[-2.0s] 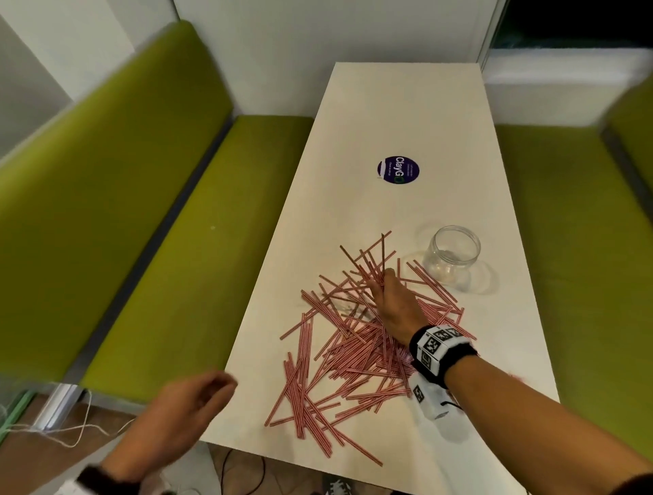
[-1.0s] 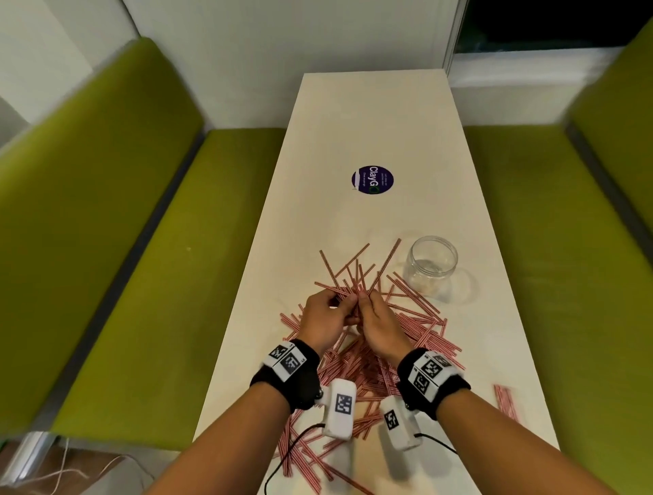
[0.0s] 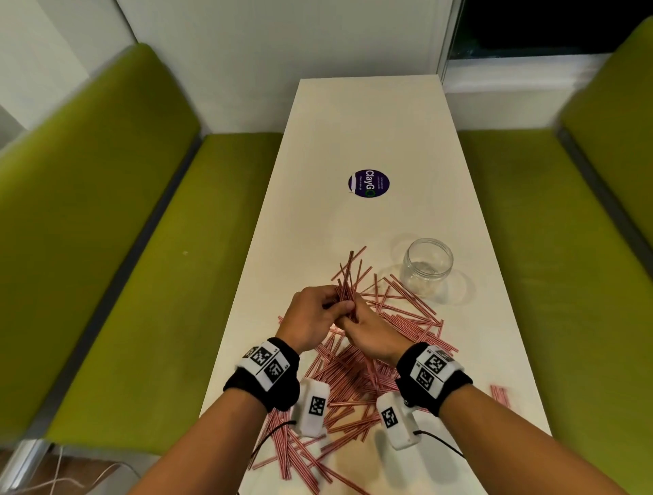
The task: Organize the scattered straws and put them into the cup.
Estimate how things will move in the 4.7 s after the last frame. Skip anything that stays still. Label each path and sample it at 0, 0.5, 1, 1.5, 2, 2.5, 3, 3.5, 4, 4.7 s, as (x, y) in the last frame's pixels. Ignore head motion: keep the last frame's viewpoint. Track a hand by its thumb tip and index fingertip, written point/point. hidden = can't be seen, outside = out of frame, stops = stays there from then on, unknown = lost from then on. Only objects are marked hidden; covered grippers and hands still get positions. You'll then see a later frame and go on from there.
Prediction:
bunch of red straws: (348, 296) (351, 300) (360, 296) (372, 290) (374, 287) (357, 297) (356, 306) (365, 298) (357, 306) (344, 334)
left hand: (350, 301)/(353, 294) (335, 285)/(341, 281) (345, 326)/(347, 351) (364, 354)/(345, 361) (321, 378)/(319, 382) (352, 343)/(349, 338) (331, 285)/(351, 264) (307, 301)/(309, 298) (357, 353)/(355, 376) (340, 292)/(359, 268)
right hand: (334, 315)/(333, 296) (339, 300)/(331, 305) (347, 285)/(334, 304) (362, 277)/(353, 294) (366, 275)/(355, 295) (349, 287)/(338, 312) (341, 305)/(342, 329) (353, 295)/(340, 301) (346, 295)/(338, 319) (321, 323)/(340, 353)

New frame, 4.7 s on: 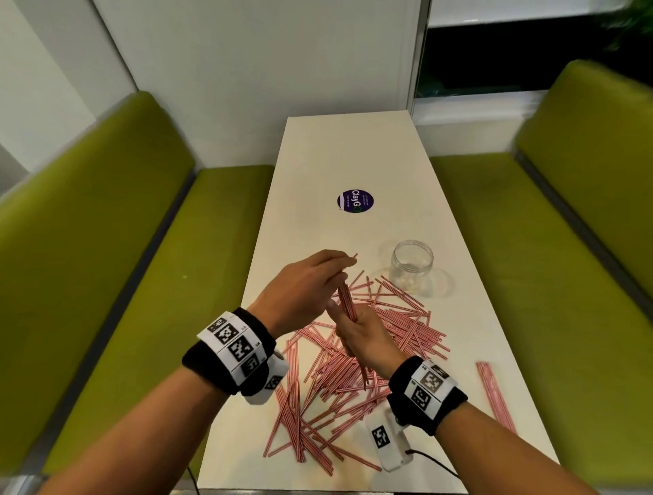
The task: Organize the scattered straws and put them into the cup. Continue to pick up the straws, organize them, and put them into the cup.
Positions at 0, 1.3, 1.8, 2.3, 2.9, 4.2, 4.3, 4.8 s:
bunch of red straws: (348, 308) (390, 286) hidden hidden (409, 261) stops
left hand: (343, 272)/(356, 253) (373, 325)/(388, 330) unknown
right hand: (328, 302)/(345, 327) (375, 267)/(384, 305) unknown

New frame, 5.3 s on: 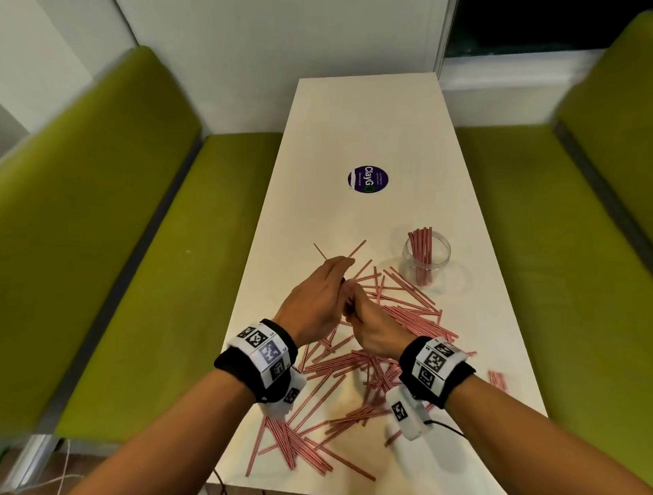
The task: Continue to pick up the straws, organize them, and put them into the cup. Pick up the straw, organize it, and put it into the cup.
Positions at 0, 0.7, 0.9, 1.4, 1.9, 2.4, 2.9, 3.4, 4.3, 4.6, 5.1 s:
bunch of red straws: (349, 296) (360, 294) (367, 288) (372, 276) (383, 265) (360, 275) (360, 285) (371, 289) hidden hidden (429, 251)
single red straw: (334, 267) (313, 238) (335, 276) hidden hidden hidden hidden hidden hidden hidden hidden
left hand: (351, 278)/(353, 257) (310, 228)/(319, 235) (339, 268)/(340, 256) (360, 281)/(365, 275) (328, 277)/(325, 275) (342, 301)/(362, 299) (351, 312)/(369, 306) (349, 306)/(366, 307) unknown
right hand: (351, 316)/(336, 289) (349, 298)/(342, 291) (360, 281)/(352, 281) (369, 269)/(355, 274) (382, 249)/(370, 257) (346, 274)/(341, 266) (346, 280)/(345, 275) (360, 277)/(353, 292) unknown

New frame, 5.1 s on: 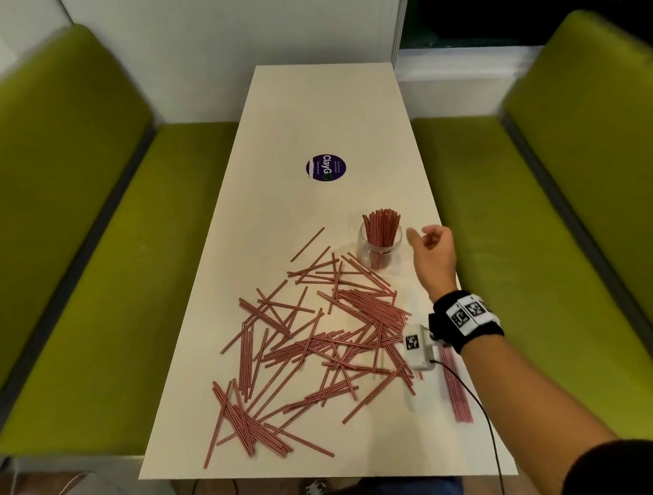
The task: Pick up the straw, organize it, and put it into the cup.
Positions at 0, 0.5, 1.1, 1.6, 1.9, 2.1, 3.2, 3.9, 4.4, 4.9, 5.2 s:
bunch of red straws: (371, 307) hidden hidden hidden hidden hidden (316, 275) (323, 263) (346, 261) (367, 246) (377, 239)

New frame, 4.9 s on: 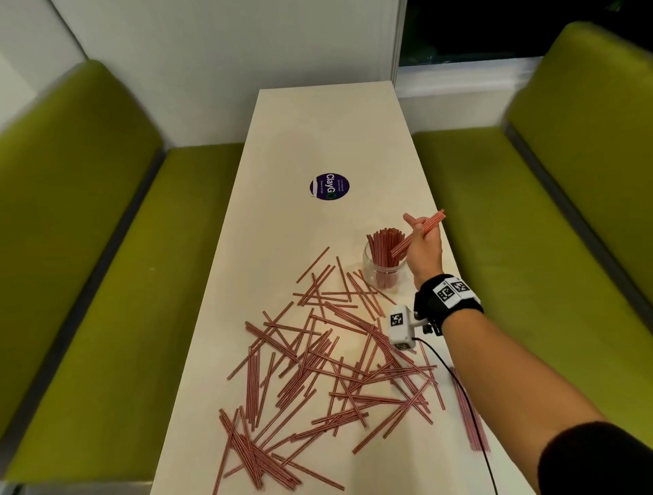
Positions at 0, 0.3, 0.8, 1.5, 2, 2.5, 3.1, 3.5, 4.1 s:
bunch of red straws: (372, 269) (382, 260) (396, 249) stops

